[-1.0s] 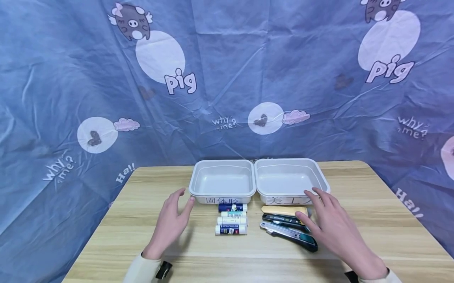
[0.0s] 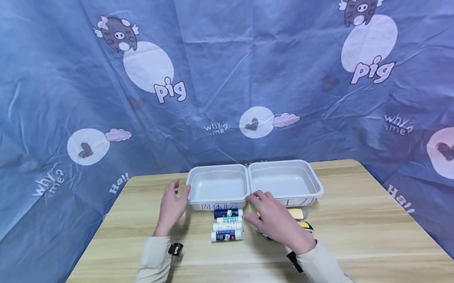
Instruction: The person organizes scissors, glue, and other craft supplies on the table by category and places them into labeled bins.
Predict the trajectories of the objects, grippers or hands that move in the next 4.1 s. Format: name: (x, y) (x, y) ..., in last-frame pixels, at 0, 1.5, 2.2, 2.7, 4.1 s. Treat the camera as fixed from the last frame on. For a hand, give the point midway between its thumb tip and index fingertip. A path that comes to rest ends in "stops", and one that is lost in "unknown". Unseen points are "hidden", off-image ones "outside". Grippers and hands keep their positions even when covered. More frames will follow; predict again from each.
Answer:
blue glue stick with white cap: (227, 236) (225, 236) (224, 238) (224, 237) (228, 209)
right hand: (249, 209) (237, 239) (236, 241) (236, 239) (240, 213)

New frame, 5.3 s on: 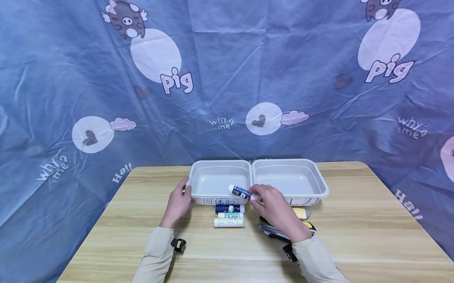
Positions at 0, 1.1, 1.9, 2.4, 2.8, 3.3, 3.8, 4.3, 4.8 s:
blue glue stick with white cap: (243, 193) (242, 191) (242, 188) (207, 183) stops
right hand: (254, 200) (253, 197) (253, 194) (254, 194) (251, 199) (245, 210) (240, 219) (238, 223) (238, 225)

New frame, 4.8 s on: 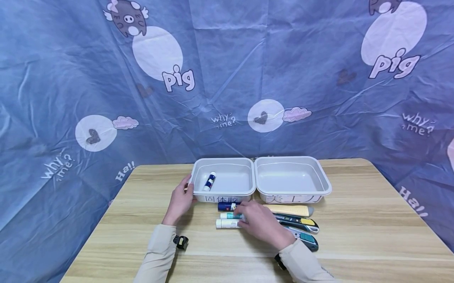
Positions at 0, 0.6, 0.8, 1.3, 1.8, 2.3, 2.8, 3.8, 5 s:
white glue stick: (231, 223) (230, 226) (230, 226) (229, 226) (228, 220) (227, 210) (229, 198) (234, 193) (242, 188)
right hand: (240, 223) (239, 227) (239, 228) (238, 229) (239, 222) (236, 213) (238, 200) (243, 196) (250, 190)

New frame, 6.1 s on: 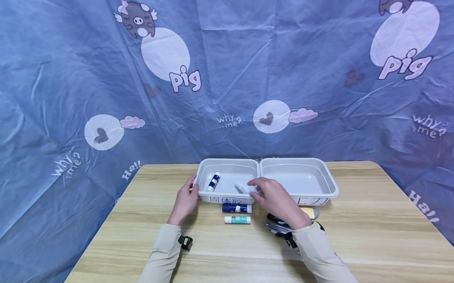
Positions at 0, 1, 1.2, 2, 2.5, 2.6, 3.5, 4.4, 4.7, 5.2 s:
right hand: (253, 191) (246, 205) (245, 209) (245, 223) (245, 227) (246, 227) (246, 226) (249, 222) (250, 219) (250, 217)

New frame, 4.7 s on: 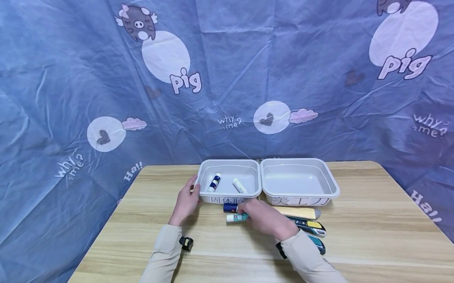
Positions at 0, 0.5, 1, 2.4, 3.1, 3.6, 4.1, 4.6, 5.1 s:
teal and white glue stick: (239, 218) (240, 214) (241, 209) (248, 197) (251, 193) (250, 192) stops
right hand: (250, 220) (250, 217) (251, 213) (257, 202) (258, 200) (257, 197) stops

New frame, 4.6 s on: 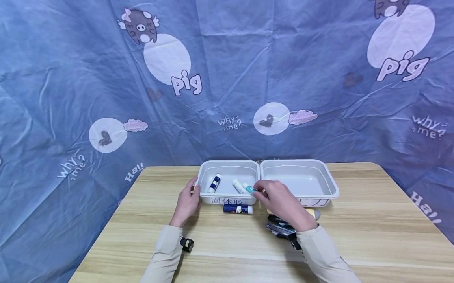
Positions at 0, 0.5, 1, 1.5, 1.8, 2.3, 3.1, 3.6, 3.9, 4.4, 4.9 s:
dark blue glue stick with blue cap: (238, 209) (238, 209) (238, 209) (238, 209) (238, 209) (238, 209) (237, 209) (236, 216) stops
right hand: (258, 195) (258, 196) (259, 193) (253, 203) (248, 209) (246, 215) (245, 218) stops

